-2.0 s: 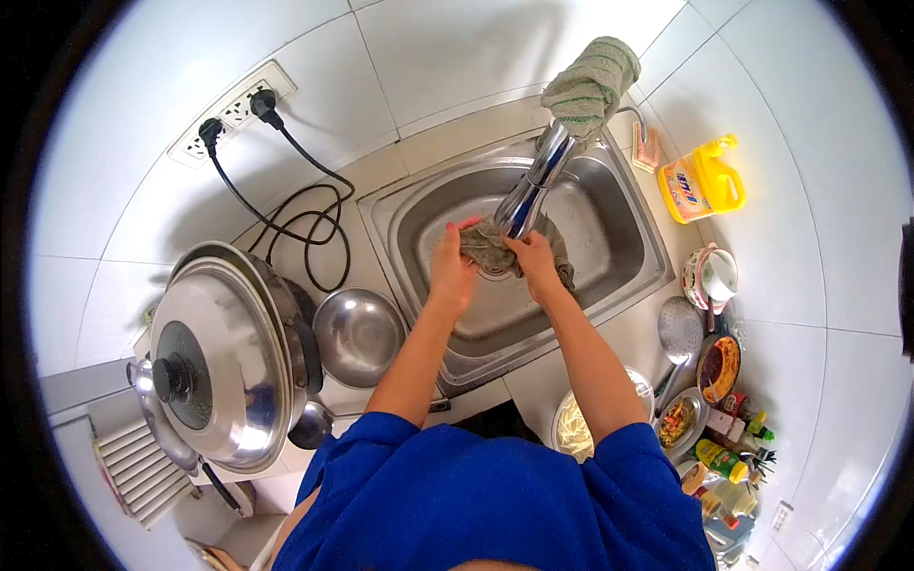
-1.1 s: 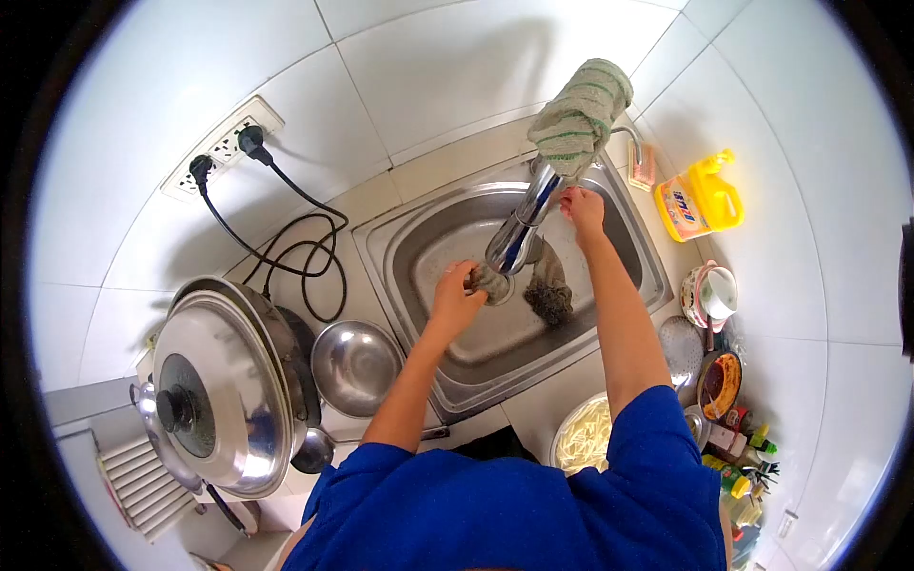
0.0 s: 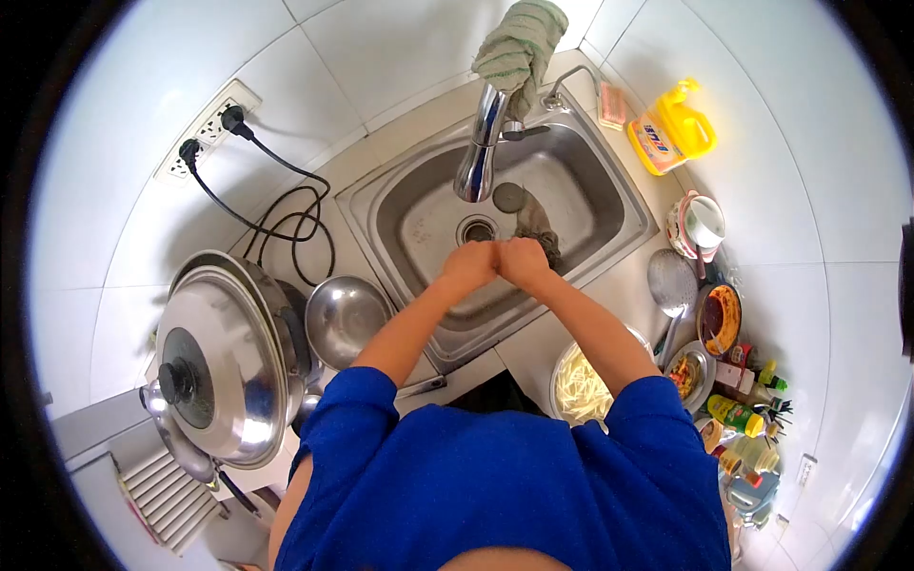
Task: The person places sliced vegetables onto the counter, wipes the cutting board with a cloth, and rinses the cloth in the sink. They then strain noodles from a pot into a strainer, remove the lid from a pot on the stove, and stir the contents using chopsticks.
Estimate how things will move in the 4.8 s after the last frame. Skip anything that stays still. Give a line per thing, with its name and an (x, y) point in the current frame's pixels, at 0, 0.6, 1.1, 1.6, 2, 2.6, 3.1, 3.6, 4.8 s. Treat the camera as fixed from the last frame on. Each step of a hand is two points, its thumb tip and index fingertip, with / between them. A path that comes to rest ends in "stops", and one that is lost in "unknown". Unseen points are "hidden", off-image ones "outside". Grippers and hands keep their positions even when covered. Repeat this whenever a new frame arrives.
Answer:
gray-green dishcloth: (497, 258) (499, 290) (489, 279) (473, 278) (473, 258) (470, 256) (551, 305) (582, 421) (627, 520)
left hand: (494, 268)/(490, 247) (492, 289)/(499, 274) (500, 292)/(495, 288) (499, 272)/(501, 234) (463, 219)/(479, 220) (448, 224)/(453, 220) (533, 281)/(538, 253) (513, 338)/(514, 315) (629, 498)/(631, 491)
right hand: (501, 258)/(500, 249) (498, 311)/(503, 303) (496, 279)/(496, 273) (484, 311)/(484, 298) (462, 274)/(465, 261) (474, 270)/(479, 246) (575, 279)/(570, 279) (608, 394)/(602, 387) (637, 496)/(630, 482)

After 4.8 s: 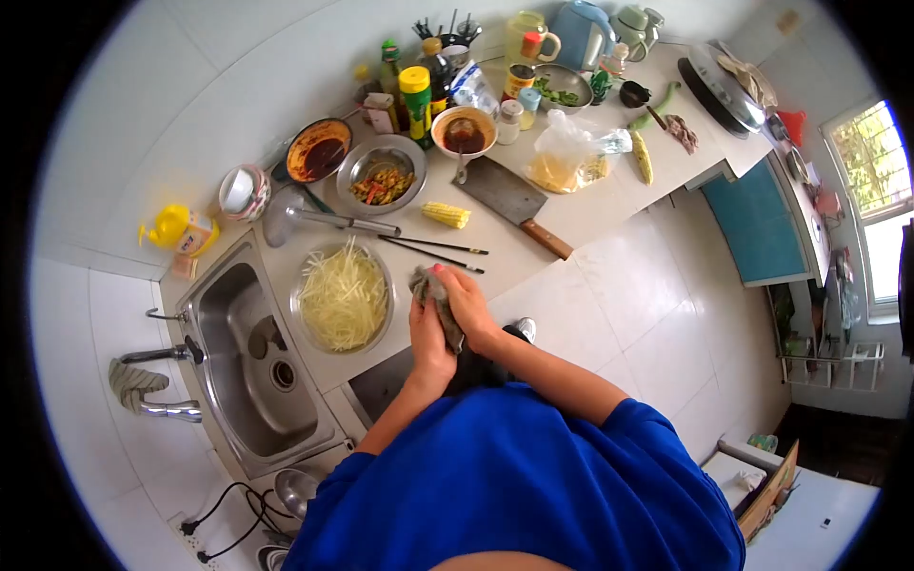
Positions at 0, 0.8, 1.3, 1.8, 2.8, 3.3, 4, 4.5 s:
gray-green dishcloth: (436, 300) (579, 223) (618, 229) (546, 209) (587, 185) hidden hidden hidden
cleaver with wooden handle: (510, 197) (529, 224) (624, 232) (736, 331) (734, 351) (733, 357) (772, 333) (771, 362)
long green gourd: (656, 108) (656, 108) (656, 108) (656, 108) (665, 108) (649, 95) (811, 159) (849, 255)
left hand: (426, 287)/(435, 275) (561, 233)/(548, 217) (601, 238)/(600, 222) (561, 226)/(564, 201) (674, 115)/(669, 107) (657, 106)/(654, 96) (809, 186)/(810, 172) (842, 269)/(846, 263)
right hand: (436, 269)/(431, 272) (575, 277)/(578, 261) (634, 297)/(632, 298) (709, 382)/(711, 385) (702, 389)/(704, 393) (727, 374)/(729, 379) (771, 349)/(767, 350) (773, 359)/(768, 366)

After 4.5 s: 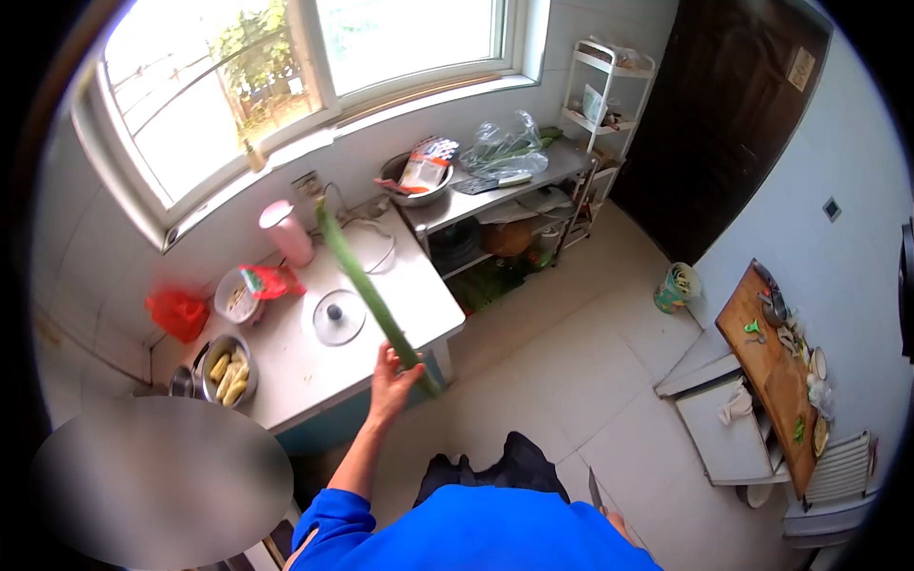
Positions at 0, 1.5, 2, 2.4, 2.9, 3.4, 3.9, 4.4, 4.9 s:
cleaver with wooden handle: (594, 488) hidden (671, 356) (718, 358) (770, 354) (792, 362) (784, 387) (779, 386) (790, 384)
long green gourd: (374, 300) (550, 121) (566, 135) (566, 135) (566, 135) hidden hidden hidden hidden
left hand: (421, 369)/(401, 335) (560, 125)/(544, 127) (551, 146)/(548, 133) (644, 184)/(644, 175) (759, 335)/(753, 339) (789, 366)/(785, 369) (779, 395)/(776, 395) (769, 394)/(770, 382) (783, 388)/(783, 375)
right hand: (591, 523)/(599, 524) (663, 309)/(667, 318) (660, 362)/(661, 368) (709, 363)/(706, 376) (761, 358)/(760, 367) (783, 389)/(785, 394) (668, 537)/(663, 539) (749, 508)/(748, 507) (729, 528)/(729, 528)

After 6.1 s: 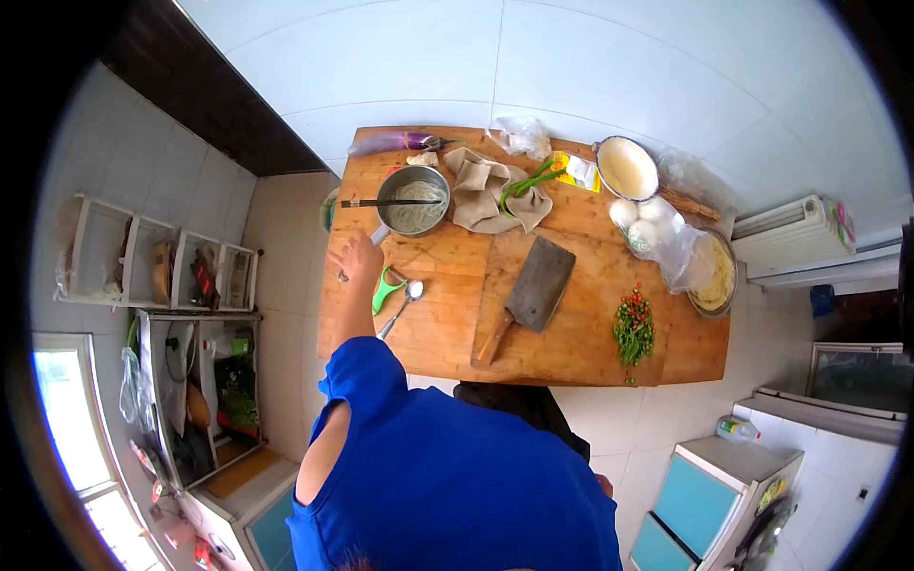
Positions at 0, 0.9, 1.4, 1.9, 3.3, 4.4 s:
steel saucepan with long handle: (413, 200) (413, 200) (412, 201) (430, 214) outside outside
pair of dark chopsticks: (390, 203) (399, 208) (409, 228) (441, 249) outside outside
cooked white noodles: (414, 207) (414, 207) (414, 207) (431, 220) outside outside
left hand: (373, 251)/(364, 243) (360, 219)/(360, 218) (388, 250)/(380, 224) (394, 272)/(403, 241) outside outside
right hand: (589, 477)/(591, 475) (586, 477)/(586, 476) (589, 465)/(588, 465) (588, 453)/(587, 449) outside outside

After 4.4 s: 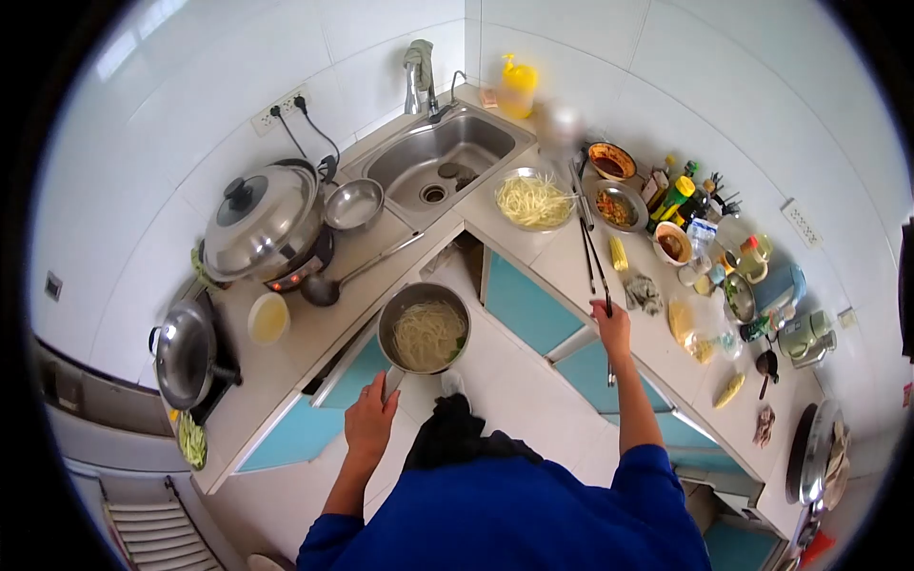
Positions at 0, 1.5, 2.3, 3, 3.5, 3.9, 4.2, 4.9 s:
steel saucepan with long handle: (424, 328) (414, 139) (436, 114) (437, 116) (427, 150) (480, 133) (530, 132) (536, 133)
pair of dark chopsticks: (607, 321) hidden (467, 174) (473, 174) (489, 157) (523, 148) (562, 169) (506, 106)
perforated metal skimmer strainer: (563, 154) (483, 105) (448, 132) (461, 135) (474, 122) (495, 121) (548, 135) (545, 139)
cooked white noodles: (427, 335) (413, 159) (447, 146) (463, 150) (478, 133) (497, 130) (550, 143) (546, 141)
left hand: (397, 395)/(381, 374) (394, 174)/(388, 166) (410, 150)/(416, 137) (410, 159)/(417, 142) (412, 188)/(408, 179) (468, 159)/(469, 154) (512, 155)/(514, 148) (507, 121)/(511, 124)
right hand: (598, 306)/(595, 303) (508, 143)/(512, 148) (455, 154)/(455, 159) (464, 154)/(463, 157) (478, 138)/(478, 144) (508, 132)/(505, 143) (551, 149)/(548, 161) (503, 91)/(496, 95)

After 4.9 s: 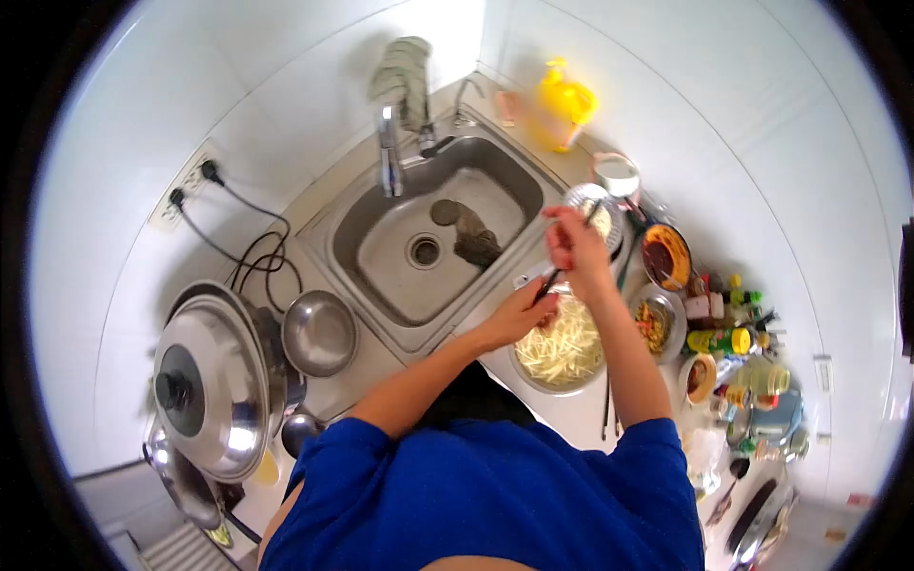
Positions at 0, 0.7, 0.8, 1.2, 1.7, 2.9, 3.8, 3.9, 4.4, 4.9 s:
pair of dark chopsticks: (566, 257) (400, 249) (404, 256) (404, 256) (406, 269) (627, 246) stops
left hand: (562, 299)/(565, 279) (397, 242)/(416, 253) (402, 241)/(419, 256) (400, 243)/(416, 257) (407, 271)/(422, 282) (433, 323)/(439, 325) (410, 370)/(403, 344) (386, 376)/(377, 352) (296, 377)/(296, 357) (201, 364)/(181, 346)
right hand: (564, 212)/(549, 213) (407, 209)/(403, 213) (395, 215)/(389, 227) (388, 203)/(382, 210) (442, 138)/(445, 145) (621, 235)/(613, 233) (431, 307)/(425, 285) (483, 273)/(483, 260) (646, 266)/(642, 265) (605, 425)/(622, 408)

